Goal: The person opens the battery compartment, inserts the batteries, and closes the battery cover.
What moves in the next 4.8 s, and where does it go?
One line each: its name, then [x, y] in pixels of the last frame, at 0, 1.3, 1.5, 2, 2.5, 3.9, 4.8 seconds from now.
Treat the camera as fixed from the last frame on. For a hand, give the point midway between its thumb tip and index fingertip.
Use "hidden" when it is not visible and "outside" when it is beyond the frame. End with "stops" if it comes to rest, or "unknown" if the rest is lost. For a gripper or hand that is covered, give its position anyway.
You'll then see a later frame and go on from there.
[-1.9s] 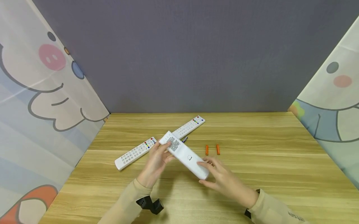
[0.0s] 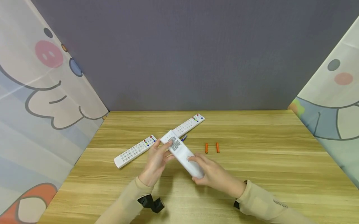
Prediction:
white remote with QR label: [183, 154] [182, 154] [181, 154] [181, 155] [177, 156] [170, 160] [171, 160]
white battery cover: [195, 167] [199, 165] [200, 164] [200, 159] [209, 155] [231, 154] [230, 153]
left hand: [169, 142] [168, 141] [167, 141] [166, 141] [161, 142] [153, 146] [154, 147]
right hand: [191, 172] [193, 167] [193, 167] [197, 162] [209, 158] [231, 156] [230, 156]

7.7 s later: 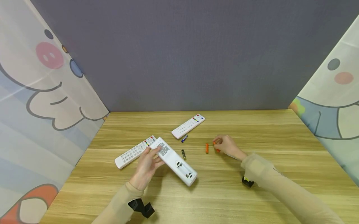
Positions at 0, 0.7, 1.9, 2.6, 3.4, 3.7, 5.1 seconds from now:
white remote with QR label: [174, 161] [176, 160] [181, 159] [182, 158] [182, 158] [181, 158] [179, 156]
orange battery: [216, 147] [207, 150] [194, 160] [192, 164] [193, 167] stops
left hand: [157, 148] [159, 146] [164, 146] [165, 145] [165, 145] [165, 145] [162, 143]
right hand: [215, 146] [206, 149] [193, 160] [190, 164] [190, 167] [188, 169] [188, 174]

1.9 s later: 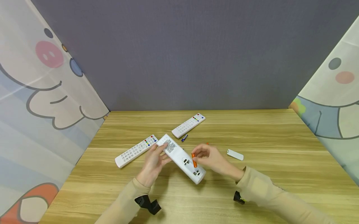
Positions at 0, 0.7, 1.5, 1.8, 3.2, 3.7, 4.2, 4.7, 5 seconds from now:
orange battery: [194, 160] [192, 164] [193, 166] [192, 166] [191, 167] [191, 167] [188, 168] stops
right hand: [193, 160] [190, 164] [190, 166] [188, 168] [188, 174] [188, 174] [189, 174] [195, 162] [199, 155]

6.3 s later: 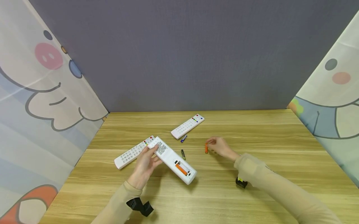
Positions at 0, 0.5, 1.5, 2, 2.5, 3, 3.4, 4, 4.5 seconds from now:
orange battery: [206, 149] [206, 149] [206, 148] [206, 147] [206, 146] [204, 149] [200, 153] [196, 161] [193, 163]
right hand: [208, 146] [207, 147] [207, 150] [207, 149] [206, 149] [204, 152] [200, 156] [193, 164] [190, 167]

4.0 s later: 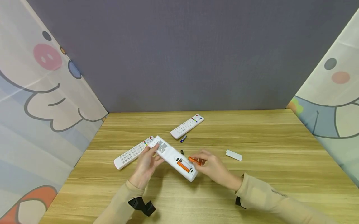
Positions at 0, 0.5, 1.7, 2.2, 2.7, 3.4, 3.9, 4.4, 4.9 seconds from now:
orange battery: [195, 161] [192, 164] [189, 165] stops
right hand: [192, 164] [189, 167] [188, 171] [195, 168] [193, 169] stops

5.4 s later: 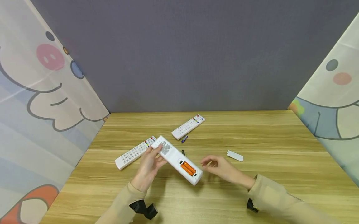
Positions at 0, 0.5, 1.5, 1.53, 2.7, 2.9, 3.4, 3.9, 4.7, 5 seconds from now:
white battery cover: [235, 156] [235, 156] [234, 154] [234, 154] [233, 154] [232, 154] [231, 153] [229, 152] [220, 153] [217, 153]
right hand: [202, 169] [216, 164] [231, 156] [231, 156] [231, 156] [232, 156] [231, 155] [228, 154] [221, 154] [217, 154]

